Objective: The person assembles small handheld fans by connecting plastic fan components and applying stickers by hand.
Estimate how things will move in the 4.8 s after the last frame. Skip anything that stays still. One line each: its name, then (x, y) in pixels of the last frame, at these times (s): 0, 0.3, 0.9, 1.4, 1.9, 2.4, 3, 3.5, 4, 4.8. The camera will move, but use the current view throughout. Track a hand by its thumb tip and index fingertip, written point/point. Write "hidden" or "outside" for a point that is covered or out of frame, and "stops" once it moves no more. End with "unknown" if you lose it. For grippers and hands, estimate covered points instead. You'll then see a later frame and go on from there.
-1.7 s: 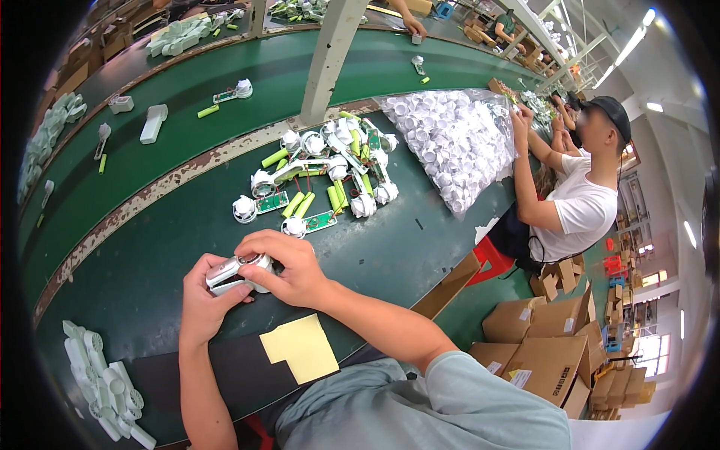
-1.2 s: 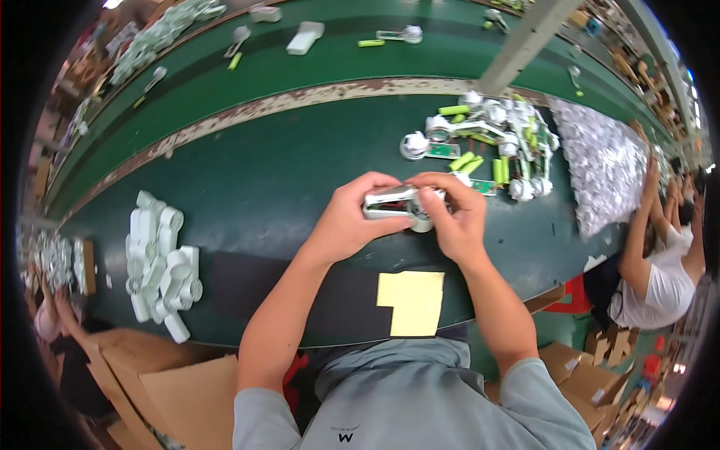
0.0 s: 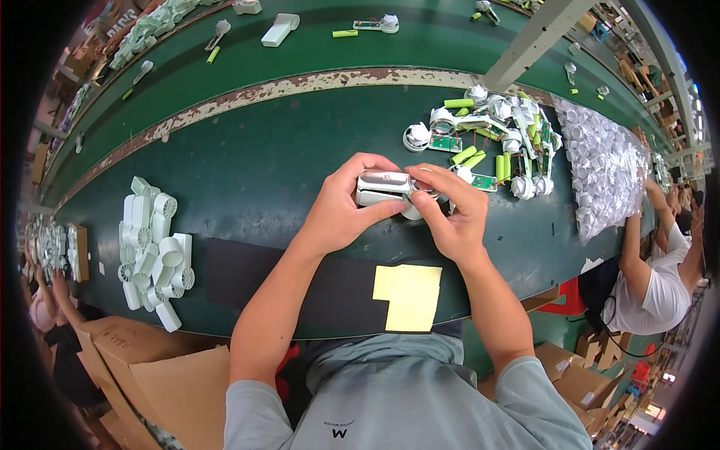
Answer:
mint handheld fan: (394, 190) (380, 189) (374, 189) (380, 193) (401, 207) (416, 208) (418, 217) (420, 219) (421, 220) (407, 208)
left hand: (406, 208)/(396, 172) (393, 203)/(381, 179) (387, 203)/(372, 178) (383, 204)/(379, 178) (411, 233)/(402, 185) (421, 235)/(411, 186) (423, 245)/(413, 197) (426, 246)/(417, 199) (428, 243)/(422, 197) (396, 212)/(403, 202)
right hand: (414, 195)/(418, 171) (403, 199)/(407, 171) (407, 197)/(409, 165) (413, 191)/(408, 168) (428, 182)/(418, 176) (479, 188)/(425, 178) (474, 185)/(431, 191) (473, 183)/(436, 192) (466, 175)/(436, 194) (461, 188)/(426, 181)

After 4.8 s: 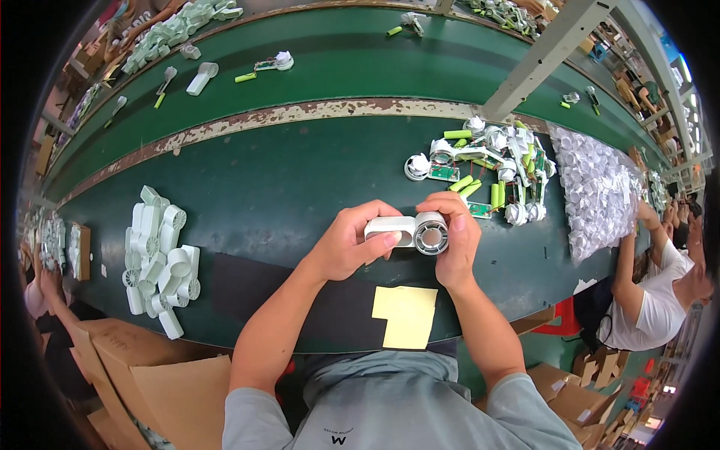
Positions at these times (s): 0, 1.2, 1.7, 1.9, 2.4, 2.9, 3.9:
mint handheld fan: (407, 233) (354, 43) stops
fan motor module with green battery: (273, 63) (273, 63) (273, 63) (241, 81) (223, 81) (222, 87) (415, 198)
left hand: (397, 236)/(403, 227) (330, 158)/(332, 178) (263, 85)/(252, 66) (237, 88)/(235, 57) (226, 91)/(224, 78) (219, 93)/(218, 83) (201, 258)/(183, 223)
right hand: (456, 215)/(425, 209) (374, 166)/(374, 150) (362, 275)/(355, 239) (360, 344)/(324, 293) (384, 302)/(345, 259) (388, 307)/(342, 273) (429, 207)/(423, 193)

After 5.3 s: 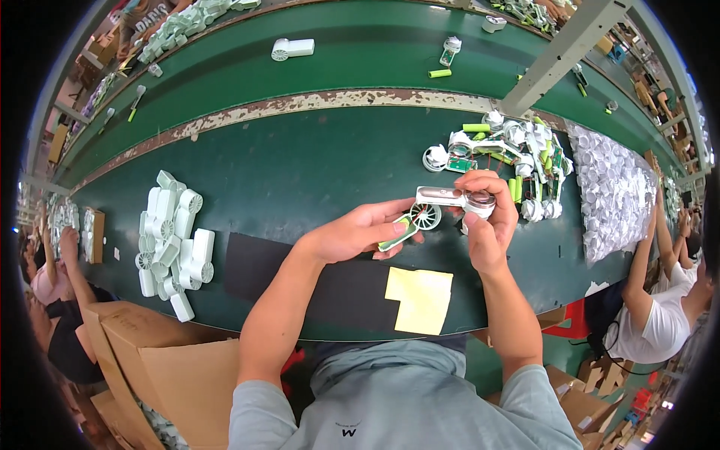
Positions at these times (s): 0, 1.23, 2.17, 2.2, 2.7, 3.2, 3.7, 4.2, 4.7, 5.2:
fan motor module with green battery: (456, 199) (369, 167) (388, 174) (388, 174) (390, 182) (386, 189) (401, 183) (393, 180) (412, 214) (451, 204)
mint plastic fan shell: (409, 226) (397, 187) (421, 207) (421, 206) (419, 219) (399, 230) (404, 230) (380, 226) (405, 247) (422, 233)
small black foam sticker: hidden hidden (411, 309) (411, 308) (430, 267) (398, 229) hidden hidden hidden (410, 230)
left hand: (408, 221)/(425, 200) (392, 192)/(411, 173) (411, 205)/(423, 199) (412, 205)/(423, 198) (413, 220)/(424, 230) (394, 229)/(404, 242) (405, 232)/(411, 241) (385, 227)/(395, 235) (396, 245)/(419, 236) (424, 246)/(427, 226)
right hand: (471, 214)/(471, 184) (414, 275)/(415, 264) (421, 313)/(427, 296) (419, 318)/(425, 299) (436, 281)/(441, 259) (412, 235)/(413, 222) (417, 232)/(412, 225) (402, 241)/(402, 233) (435, 203)/(406, 195) (470, 212)/(465, 195)

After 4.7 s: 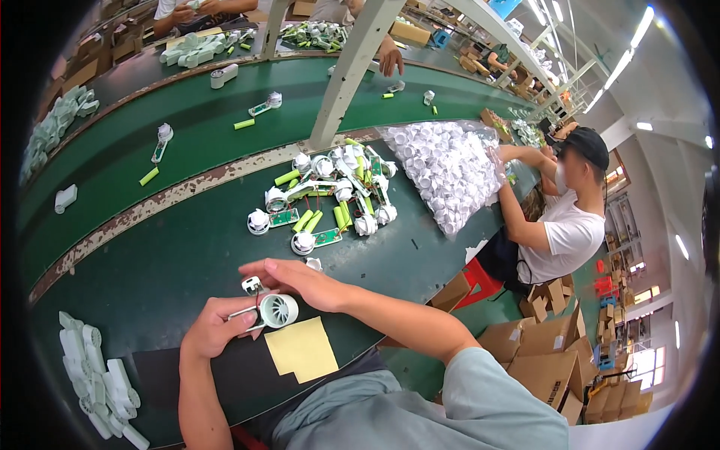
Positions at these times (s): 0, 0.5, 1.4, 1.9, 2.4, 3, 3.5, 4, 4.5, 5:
fan motor module with green battery: (252, 285) (262, 269) (229, 304) (226, 297) (222, 296) (236, 313) (230, 309) (242, 288) (224, 296) (196, 266)
mint plastic fan shell: (264, 313) (239, 308) (230, 316) (228, 309) (222, 306) (229, 302) (223, 299) (236, 284) (218, 288) (194, 264)
left hand: (255, 315)/(272, 299) (278, 306)/(276, 287) (280, 306)/(271, 297) (271, 298)/(263, 286) (264, 293)/(257, 280) (277, 305)/(264, 276) (272, 303)/(256, 277) (265, 299)/(259, 277) (256, 291)/(256, 261) (209, 260)/(215, 241)
right hand: (268, 266)/(246, 269) (303, 259)/(293, 246) (282, 287)/(270, 272) (278, 288)/(267, 271) (278, 285)/(264, 271) (274, 254)/(267, 260) (272, 241)/(267, 261) (283, 237)/(266, 258) (287, 258)/(261, 236) (224, 227)/(222, 218)

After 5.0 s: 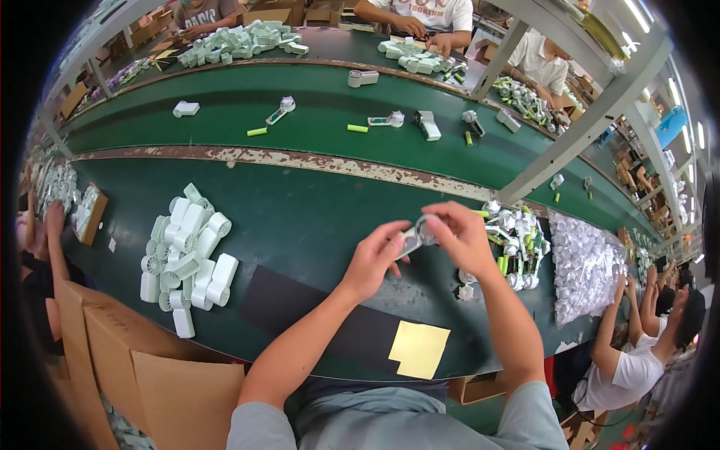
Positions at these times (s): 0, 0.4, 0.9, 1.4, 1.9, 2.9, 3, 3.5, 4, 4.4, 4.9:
fan motor module with green battery: (415, 238) (448, 127) stops
mint plastic fan shell: (415, 236) (448, 127) stops
fan motor module with green battery: (385, 120) (385, 120) (385, 120) (368, 141) (474, 254) (470, 268) (467, 266) (475, 270) (467, 269) (469, 268) (478, 279)
mint plastic fan shell: (222, 279) (222, 279) (231, 263) (243, 245) (412, 258) (427, 270) (427, 268) (435, 278) (426, 280) (428, 283) (433, 257)
left hand: (404, 238)/(410, 226) (405, 221)/(405, 208) (257, 269)/(237, 252) (253, 260)/(246, 228) (372, 277)/(384, 268) (421, 280)/(426, 263) (419, 273)/(426, 264) (431, 275)/(440, 268) (426, 264)/(425, 284) (428, 277)/(435, 275) (432, 259)/(438, 264)
right hand: (432, 222)/(429, 214) (419, 170)/(423, 176) (376, 130)/(372, 107) (379, 151)/(387, 143) (473, 270)/(479, 248) (470, 280)/(475, 257) (467, 279)/(474, 257) (480, 279)/(490, 258) (475, 278)/(481, 258) (479, 270)/(484, 258) (481, 274)/(483, 260)

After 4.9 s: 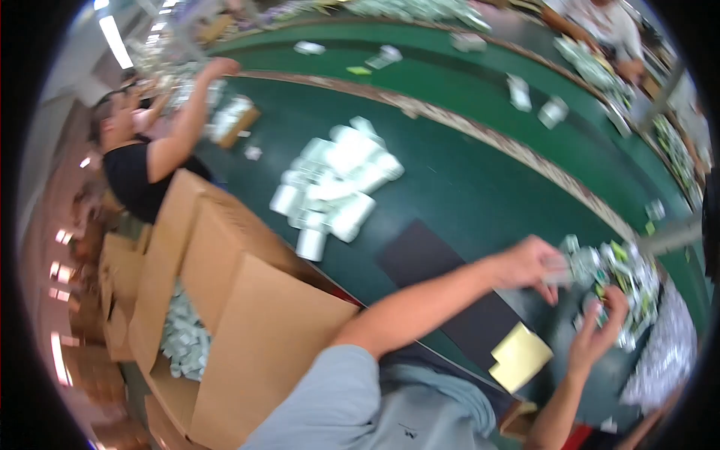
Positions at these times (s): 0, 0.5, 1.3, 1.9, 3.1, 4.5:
fan motor module with green battery: (596, 306) (564, 251) (562, 259) (560, 262) (558, 264) (565, 267)
mint plastic fan shell: (571, 267) (567, 276) (561, 295) (557, 298) stops
small black foam sticker: hidden hidden (513, 355) (509, 362) (551, 318) (551, 294)
left hand: (567, 270)/(568, 278) (564, 275)/(572, 268) (557, 292)/(558, 296) (551, 293)/(554, 295) (548, 298)/(555, 296) (547, 292)/(557, 296)
right hand: (599, 303)/(606, 290) (488, 364)/(499, 351) (515, 366)/(524, 350) (511, 370)/(521, 354) (550, 331)/(561, 314) (579, 306)/(581, 290)

